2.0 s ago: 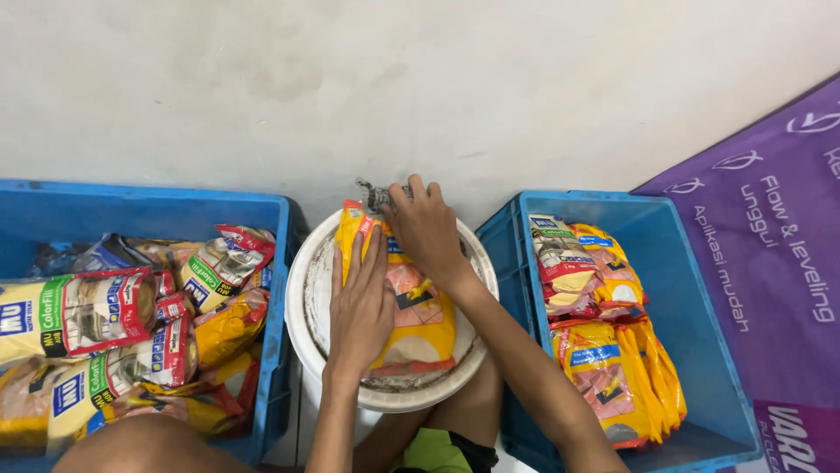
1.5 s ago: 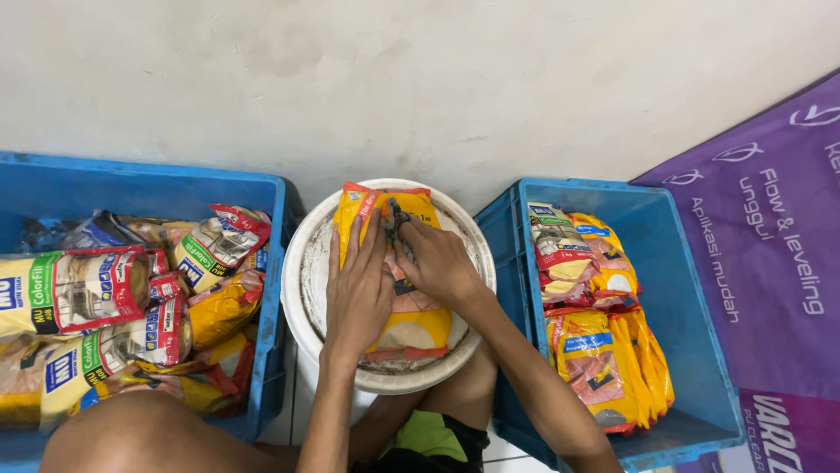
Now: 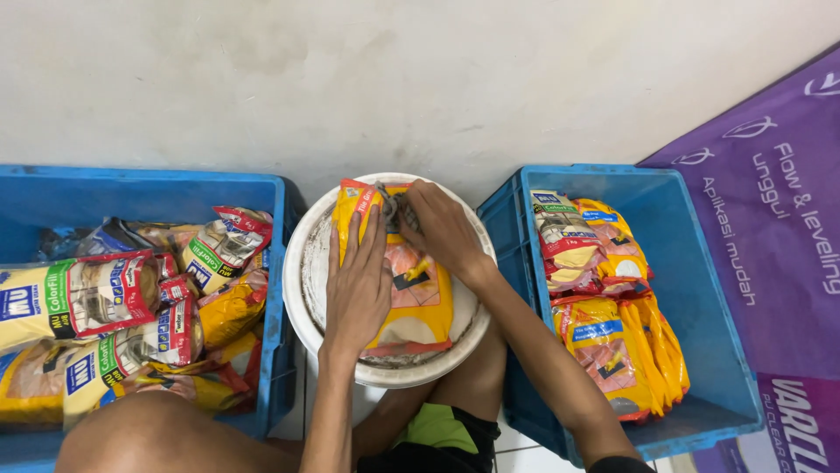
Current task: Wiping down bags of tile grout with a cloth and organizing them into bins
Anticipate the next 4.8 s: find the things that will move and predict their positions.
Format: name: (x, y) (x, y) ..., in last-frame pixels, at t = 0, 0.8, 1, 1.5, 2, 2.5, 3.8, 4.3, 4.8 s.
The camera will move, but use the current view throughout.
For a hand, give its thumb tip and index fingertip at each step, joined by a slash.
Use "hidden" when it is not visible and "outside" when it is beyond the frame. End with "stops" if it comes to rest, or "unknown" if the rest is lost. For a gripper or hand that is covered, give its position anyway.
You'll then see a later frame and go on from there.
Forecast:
grey patterned cloth: (399, 214) (393, 156) (402, 160) (417, 211) (424, 284) (423, 321) (385, 154) (396, 181) (410, 249)
right hand: (392, 218)/(408, 207) (400, 166)/(410, 170) (406, 177)/(420, 180) (414, 230)/(426, 232) (401, 311)/(409, 295) (381, 358)/(404, 350) (384, 164)/(391, 150) (389, 195)/(399, 181) (404, 262)/(410, 245)

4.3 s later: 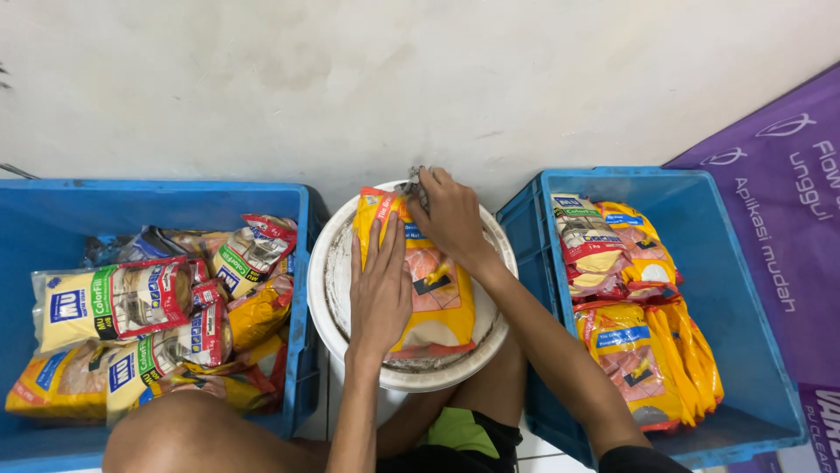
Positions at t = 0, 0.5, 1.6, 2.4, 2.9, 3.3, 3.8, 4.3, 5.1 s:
grey patterned cloth: (416, 187) (430, 253) (426, 283) (415, 181) (416, 187) (428, 232) (430, 290) (430, 336) (418, 195)
right hand: (409, 201)/(419, 186) (425, 266)/(430, 250) (414, 304)/(424, 297) (411, 183)/(420, 184) (414, 191)/(426, 191) (427, 244)/(435, 242) (427, 316)/(431, 302) (419, 368)/(426, 341) (414, 207)/(426, 184)

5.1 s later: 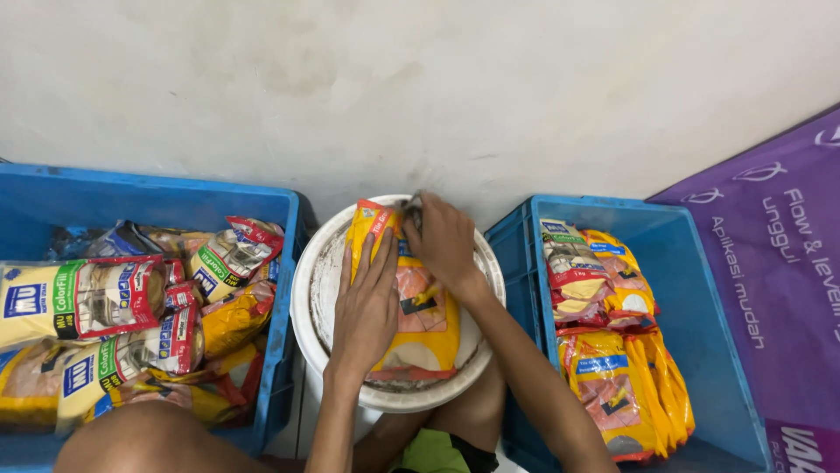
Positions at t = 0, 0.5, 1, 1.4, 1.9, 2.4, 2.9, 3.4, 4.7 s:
grey patterned cloth: (411, 212) (407, 185) (418, 254) (420, 302) (415, 341) (411, 235) (407, 182) (402, 236) (421, 319)
right hand: (406, 223)/(420, 201) (408, 197)/(413, 189) (414, 264)/(424, 260) (407, 324)/(419, 314) (391, 360)/(411, 350) (407, 244)/(421, 229) (407, 197)/(415, 184) (399, 246)/(411, 234) (396, 339)/(414, 331)

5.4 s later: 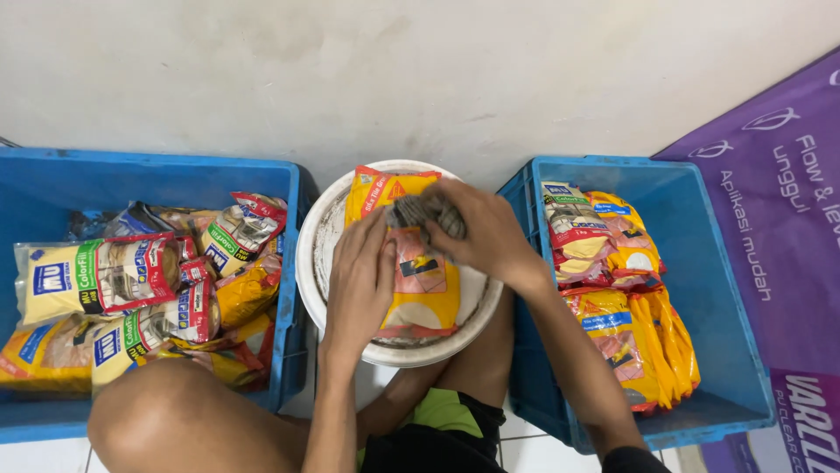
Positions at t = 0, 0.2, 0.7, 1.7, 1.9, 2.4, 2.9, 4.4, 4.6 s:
grey patterned cloth: (428, 214) (394, 177) (388, 165) (425, 166) (446, 173) (481, 230) (404, 301) (411, 256) (421, 282)
left hand: (389, 244)/(390, 210) (402, 313)/(384, 350) (405, 313)/(390, 344) (386, 295)/(379, 325) (368, 282)/(364, 302) (348, 223)/(351, 217) (404, 186)/(408, 186) (393, 264)/(393, 215) (400, 270)/(388, 218)
right hand: (430, 225)/(427, 199) (408, 186)/(407, 162) (402, 184)/(409, 170) (425, 185)/(443, 175) (452, 195)/(467, 192) (479, 259)/(487, 262) (392, 343)/(408, 326) (416, 301)/(415, 253) (420, 320)/(427, 276)

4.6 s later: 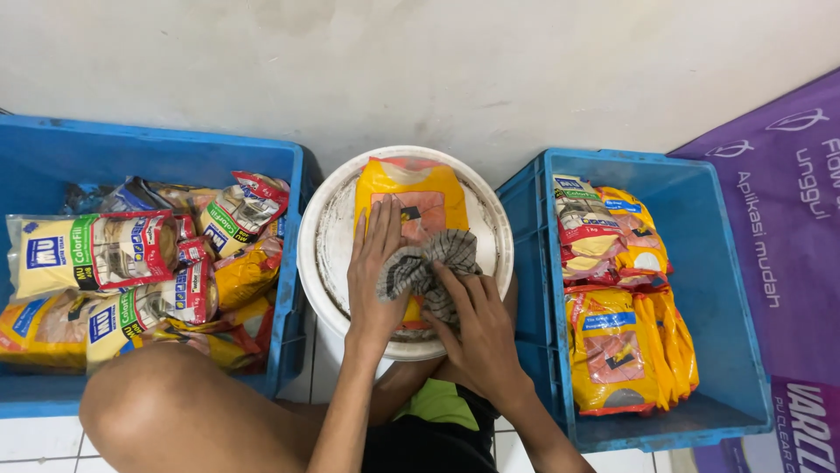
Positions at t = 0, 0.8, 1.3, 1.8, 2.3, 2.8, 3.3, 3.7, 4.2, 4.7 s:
grey patterned cloth: (429, 269) (412, 235) (407, 189) (405, 143) (422, 148) (438, 190) (446, 217) (435, 254) (434, 295) (434, 292)
left hand: (407, 256)/(397, 201) (404, 247)/(409, 223) (403, 236)/(401, 202) (407, 235)/(401, 196) (405, 233)/(401, 196) (404, 235)/(401, 198) (403, 235)/(400, 199) (401, 237)/(399, 199) (401, 240)/(399, 199) (401, 246)/(399, 202)
right hand: (426, 308)/(436, 263) (407, 253)/(402, 229) (405, 192)/(412, 183) (404, 145)/(412, 134) (422, 158)/(433, 146) (447, 210)/(448, 188) (452, 234)/(455, 210) (432, 274)/(436, 247) (427, 312)/(430, 295) (434, 305)/(435, 284)

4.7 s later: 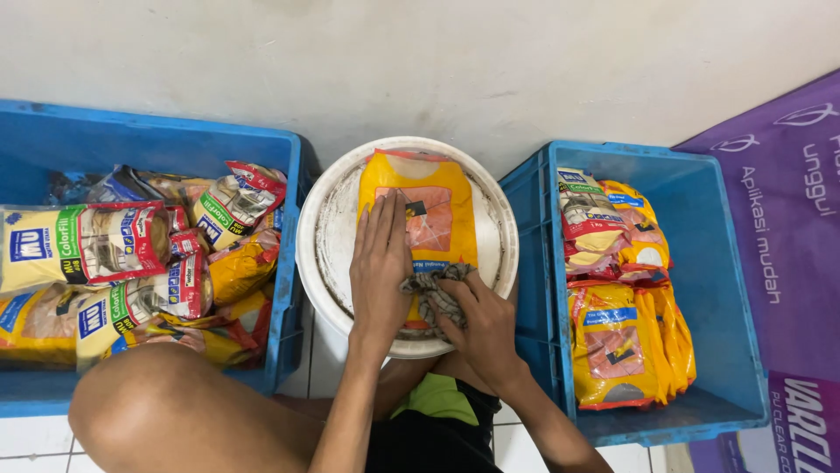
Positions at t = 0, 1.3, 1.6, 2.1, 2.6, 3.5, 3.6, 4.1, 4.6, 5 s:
grey patterned cloth: (437, 290) (420, 126) (406, 133) (401, 167) (421, 228) (443, 238) (439, 218) (433, 156) (431, 131) (440, 186)
right hand: (437, 304)/(438, 283) (419, 129)/(434, 118) (411, 157)/(419, 131) (401, 193)/(411, 163) (415, 252)/(419, 224) (443, 252)/(448, 232) (442, 224)/(449, 214) (433, 164)/(449, 153) (430, 147)/(447, 133) (432, 203)/(450, 185)

